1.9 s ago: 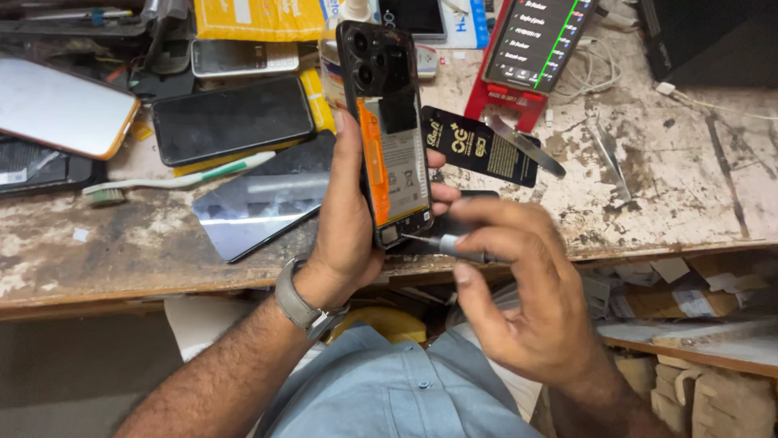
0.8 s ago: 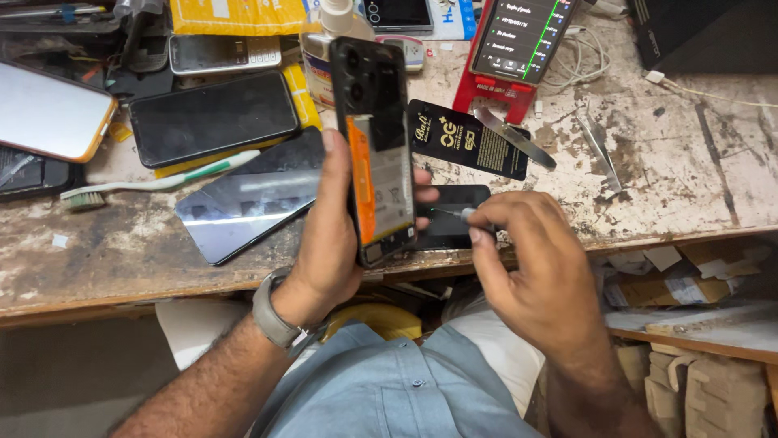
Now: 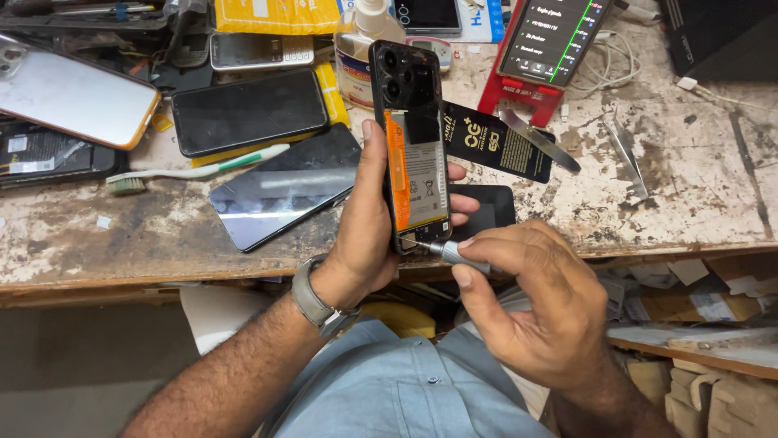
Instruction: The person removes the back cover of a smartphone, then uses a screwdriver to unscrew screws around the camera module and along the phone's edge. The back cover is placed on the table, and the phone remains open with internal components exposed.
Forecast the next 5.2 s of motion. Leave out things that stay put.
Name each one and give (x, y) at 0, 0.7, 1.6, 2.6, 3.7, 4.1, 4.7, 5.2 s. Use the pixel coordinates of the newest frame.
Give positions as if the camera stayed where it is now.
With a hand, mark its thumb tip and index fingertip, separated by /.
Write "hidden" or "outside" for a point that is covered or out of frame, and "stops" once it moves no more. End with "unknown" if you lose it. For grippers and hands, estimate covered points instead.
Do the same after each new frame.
black smartphone with exposed battery: (412, 148) (417, 143) (408, 134) (403, 134) (407, 142) (406, 137) stops
silver precision screwdriver: (455, 252) (453, 249) (450, 236) (463, 230) (448, 253) (443, 252) (449, 248) (452, 245)
left hand: (360, 131)/(442, 140) (369, 129)/(445, 147) (362, 117)/(438, 135) (351, 118)/(429, 130) (356, 125)/(438, 139) (356, 123)/(436, 138) (358, 119)/(437, 134) (361, 118)/(438, 139)
right hand: (459, 264)/(474, 246) (445, 270)/(457, 238) (456, 239)/(473, 204) (485, 251)/(487, 236) (465, 262)/(467, 250) (462, 270)/(462, 257) (448, 257)/(460, 231) (457, 252)/(466, 227)

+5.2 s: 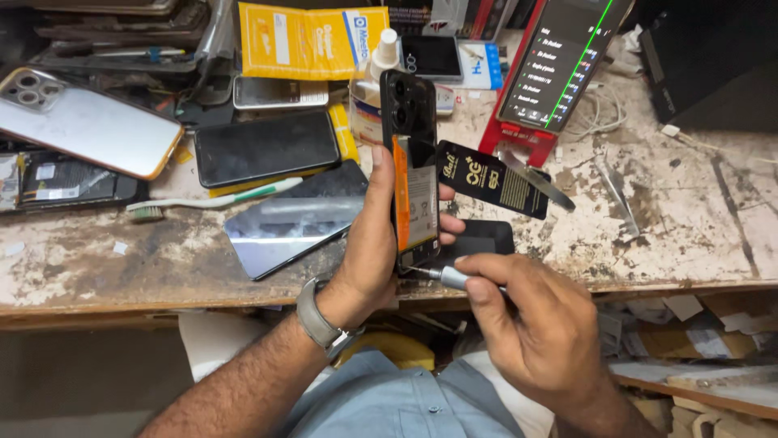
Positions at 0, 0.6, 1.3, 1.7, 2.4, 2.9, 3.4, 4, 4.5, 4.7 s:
black smartphone with exposed battery: (411, 168) (412, 162) (411, 196) (405, 205) (442, 200) (437, 191) (365, 185) (393, 147) (401, 155) (403, 152)
silver precision screwdriver: (455, 277) (464, 272) (486, 259) (559, 246) (526, 227) (538, 232) stops
flat metal pry tool: (537, 180) (537, 180) (537, 180) (537, 180) (537, 180) (537, 180) (537, 180) (507, 165) (520, 155) (545, 152)
left hand: (369, 154)/(440, 175) (369, 149)/(438, 164) (369, 179)/(438, 196) (361, 184)/(430, 201) (426, 262)/(424, 178) (436, 243)/(359, 106) (396, 197)/(368, 146) (420, 165)/(393, 117) (431, 172)/(409, 121) (435, 172)/(407, 125)
right hand: (459, 284)/(468, 259) (453, 290)/(475, 253) (491, 270)/(499, 256) (556, 254)/(568, 240) (547, 238)/(529, 229) (471, 263)/(481, 235) (484, 224)/(484, 210) (508, 184)/(520, 166) (533, 160)/(537, 152) (558, 165)/(551, 156)

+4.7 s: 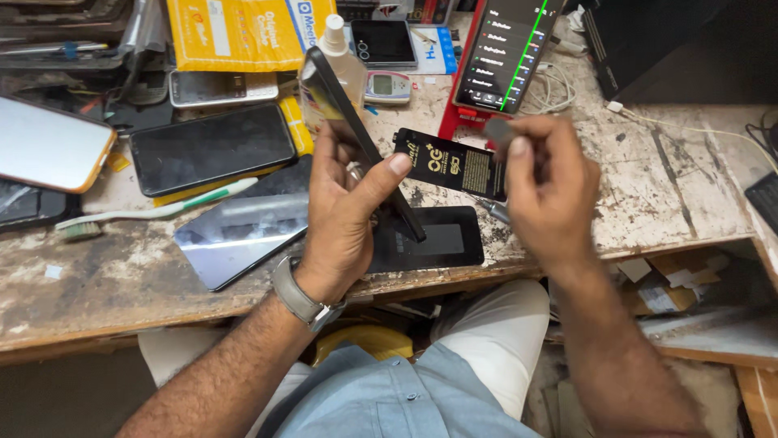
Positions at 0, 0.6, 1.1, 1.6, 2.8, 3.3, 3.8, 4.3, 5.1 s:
black smartphone with exposed battery: (362, 144) (347, 143) (348, 139) (347, 140) (343, 135) (357, 147) (333, 145) (337, 143) (355, 155)
flat metal pry tool: (502, 134) (446, 225) (458, 227) (453, 227) (433, 206) (429, 223) (416, 209) (421, 212) (433, 221)
left hand: (397, 162)/(365, 115) (402, 168)/(336, 109) (411, 167)/(338, 112) (409, 165)/(332, 108) (406, 155)/(328, 108) (407, 166)/(357, 119) (399, 161)/(310, 117) (404, 160)/(318, 119) (412, 172)/(359, 129)
right hand: (516, 146)/(508, 138) (437, 224)/(441, 216) (450, 222)/(455, 213) (439, 227)/(445, 217) (430, 211)/(436, 212) (435, 219)/(440, 220) (419, 221)/(427, 218) (422, 217)/(434, 218) (438, 220)/(442, 223)

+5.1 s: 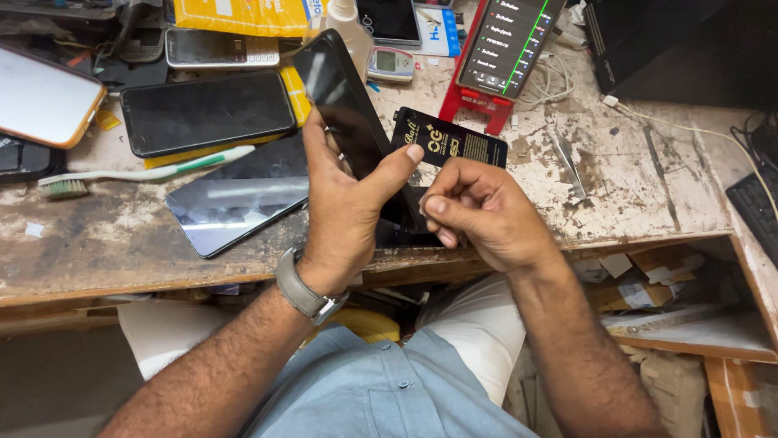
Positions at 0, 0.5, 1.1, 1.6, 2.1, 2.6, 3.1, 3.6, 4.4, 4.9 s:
black smartphone with exposed battery: (355, 131) (346, 129) (343, 128) (343, 131) (339, 130) (362, 125) (381, 127) (399, 132) (362, 132) (348, 125)
flat metal pry tool: (429, 203) (459, 209) (452, 215) (450, 219) (438, 205) (439, 196) (460, 171) (478, 175) stops
left hand: (412, 152)/(360, 105) (387, 145)/(344, 113) (397, 150)/(330, 98) (407, 157)/(330, 102) (406, 154)/(324, 97) (415, 158)/(352, 93) (424, 167)/(343, 67) (433, 170)/(354, 72) (398, 140)/(361, 96) (406, 147)/(332, 92)
right hand: (434, 203)/(437, 206) (465, 195)/(448, 190) (440, 216)/(442, 208) (434, 215)/(440, 208) (425, 208)/(435, 213) (438, 199)/(443, 198) (449, 181)/(452, 163) (415, 214)/(419, 212) (434, 212)/(436, 195) (425, 217)/(436, 206)

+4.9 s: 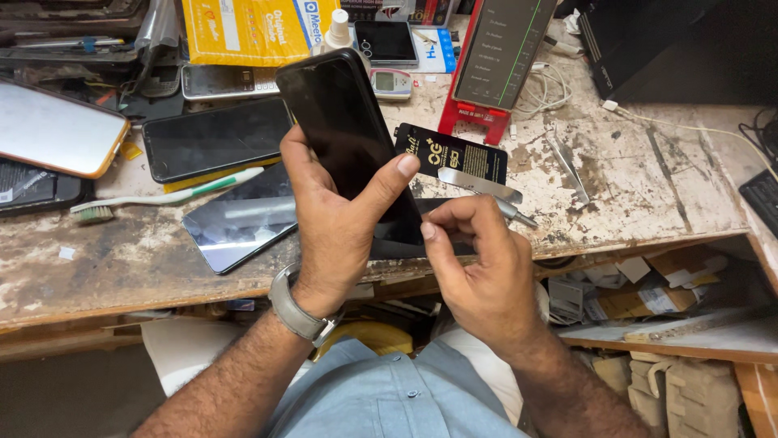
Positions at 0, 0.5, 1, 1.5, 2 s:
black smartphone with exposed battery: (350, 144) (346, 146) (350, 149) (412, 174) (426, 180)
left hand: (406, 162)/(334, 113) (402, 161)/(326, 117) (406, 161)/(334, 118) (449, 215)/(384, 132) (450, 228)/(395, 142)
right hand: (428, 228)/(439, 217) (425, 217)/(444, 211) (426, 215)/(447, 208) (474, 163)/(477, 119) (493, 170)/(501, 145)

